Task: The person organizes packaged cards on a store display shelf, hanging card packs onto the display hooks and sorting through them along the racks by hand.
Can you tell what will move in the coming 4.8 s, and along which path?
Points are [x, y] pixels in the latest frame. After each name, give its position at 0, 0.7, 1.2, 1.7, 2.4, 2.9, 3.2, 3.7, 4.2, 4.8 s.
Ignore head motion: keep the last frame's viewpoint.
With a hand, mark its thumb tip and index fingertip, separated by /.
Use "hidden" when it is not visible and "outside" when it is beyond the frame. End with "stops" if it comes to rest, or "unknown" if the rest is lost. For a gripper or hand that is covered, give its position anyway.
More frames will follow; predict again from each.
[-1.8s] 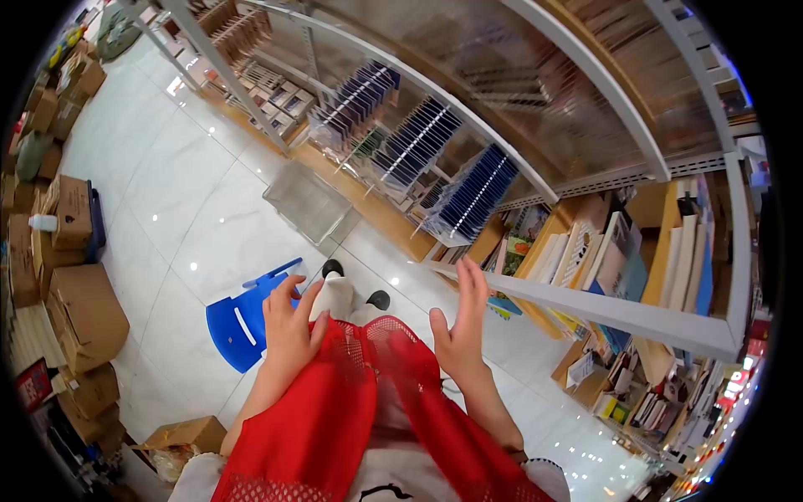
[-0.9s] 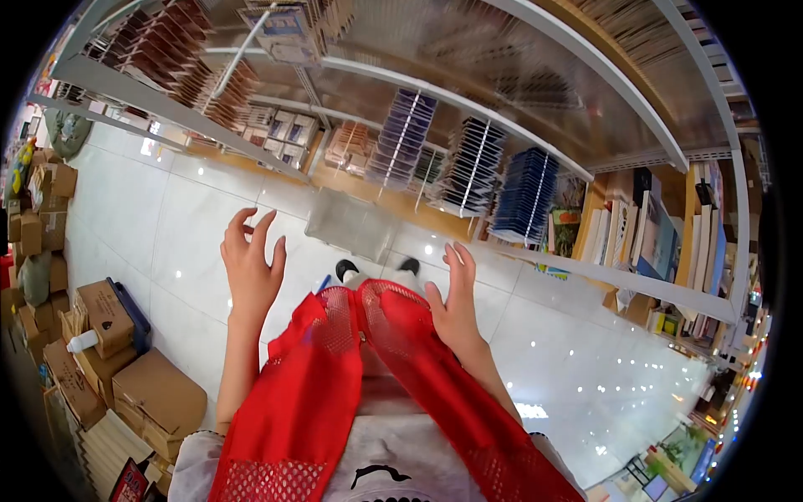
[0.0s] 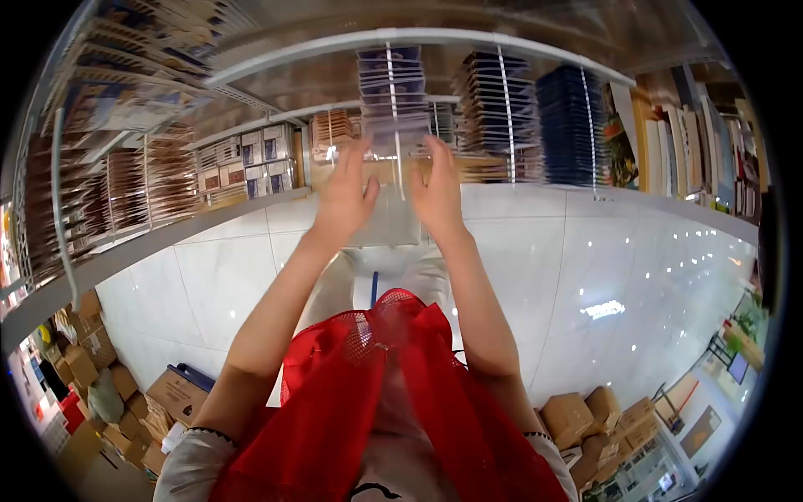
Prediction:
purple card pack: [397, 136] [395, 124] [400, 181] stops
purple card pack: hidden hidden hidden hidden [395, 117] [395, 119] [393, 118] [391, 118] [394, 144] [397, 157]
left hand: [373, 177]/[368, 138] [368, 154]/[373, 129] [373, 207]/[379, 184] [374, 213]/[380, 190] [384, 161]/[378, 122] [385, 165]/[379, 122] [386, 156]/[384, 117] [384, 161]/[387, 121] [393, 189]/[388, 146] [416, 203]/[418, 164]
right hand: [414, 168]/[426, 137] [424, 162]/[419, 128] [425, 223]/[427, 183] [423, 234]/[427, 193] [400, 170]/[418, 124] [399, 169]/[418, 124] [395, 170]/[416, 125] [392, 163]/[412, 123] [394, 187]/[412, 148] [418, 208]/[432, 167]

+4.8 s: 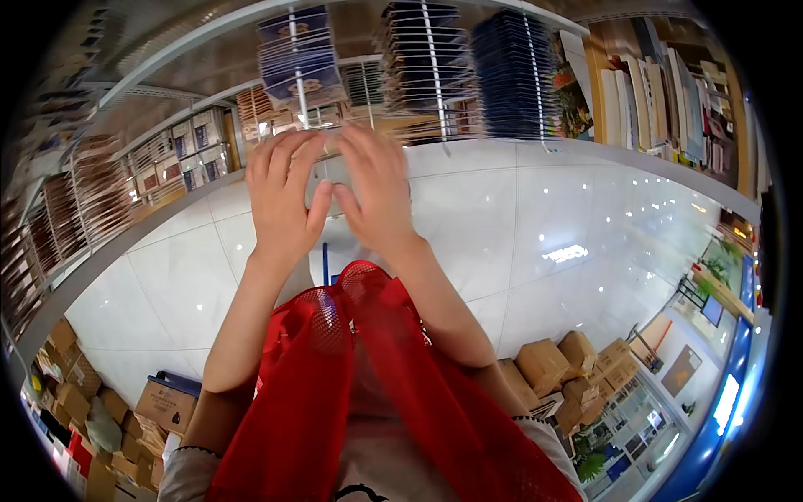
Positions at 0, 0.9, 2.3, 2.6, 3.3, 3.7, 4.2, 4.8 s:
left hand: [328, 181]/[324, 138] [405, 130]/[410, 123] [398, 116]/[401, 110] [398, 117]/[403, 109] [394, 116]/[406, 102] [396, 121]/[408, 105] [400, 123]/[412, 96] [400, 121]/[411, 94]
right hand: [332, 186]/[342, 138] [470, 135]/[470, 122] [461, 129]/[466, 110] [459, 129]/[466, 109] [452, 124]/[459, 103] [451, 122]/[455, 101] stops

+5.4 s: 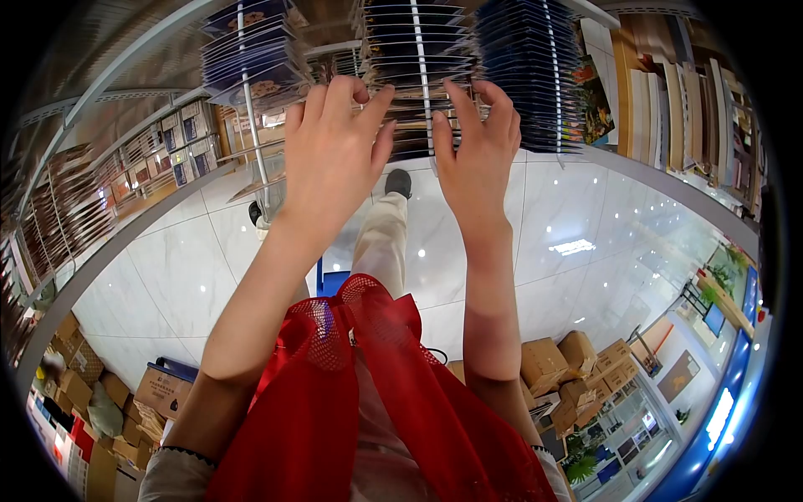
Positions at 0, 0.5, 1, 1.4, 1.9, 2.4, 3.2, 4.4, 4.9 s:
left hand: [380, 126]/[389, 89] [384, 123]/[389, 84] [384, 122]/[386, 87] [387, 112]/[390, 70] [392, 113]/[394, 68] [393, 109]/[390, 67] [392, 97]/[386, 52] [393, 70]/[381, 26] [393, 56]/[383, 13]
right hand: [436, 118]/[445, 88] [431, 117]/[444, 81] [427, 118]/[444, 85] [423, 103]/[443, 68] [423, 109]/[443, 71] [420, 104]/[440, 66] [416, 92]/[437, 57] [408, 71]/[432, 35] [410, 53]/[431, 18]

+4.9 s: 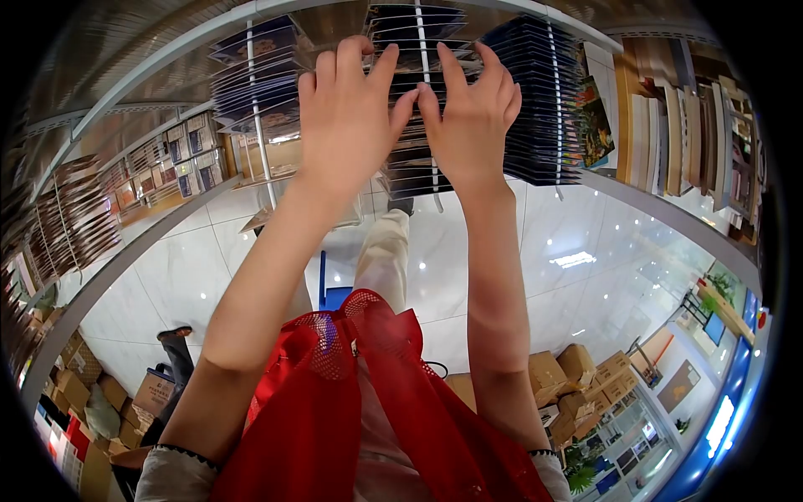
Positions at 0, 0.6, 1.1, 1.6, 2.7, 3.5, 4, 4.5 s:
left hand: [402, 93]/[394, 49] [401, 88]/[391, 45] [398, 92]/[389, 50] [395, 66]/[382, 27] [394, 66]/[382, 29] [396, 53]/[379, 16] [243, 185]/[230, 151] [254, 232]/[254, 221]
right hand: [419, 88]/[439, 53] [417, 89]/[440, 47] [421, 94]/[443, 55] [419, 58]/[440, 23] [425, 67]/[445, 33] [427, 45]/[440, 17] [387, 200]/[384, 157] [320, 228]/[299, 206]

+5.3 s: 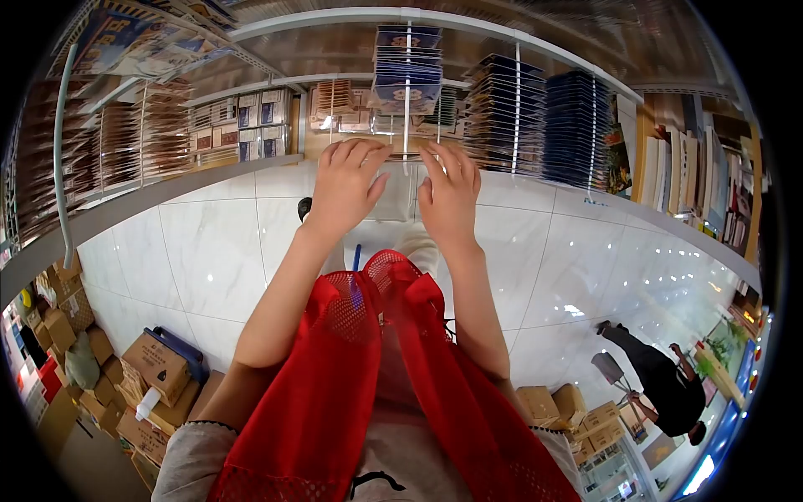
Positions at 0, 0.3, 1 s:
left hand: [382, 176]/[388, 147] [388, 132]/[388, 91] [390, 144]/[391, 104]
right hand: [425, 182]/[424, 151] [427, 145]/[430, 104] [424, 147]/[422, 107]

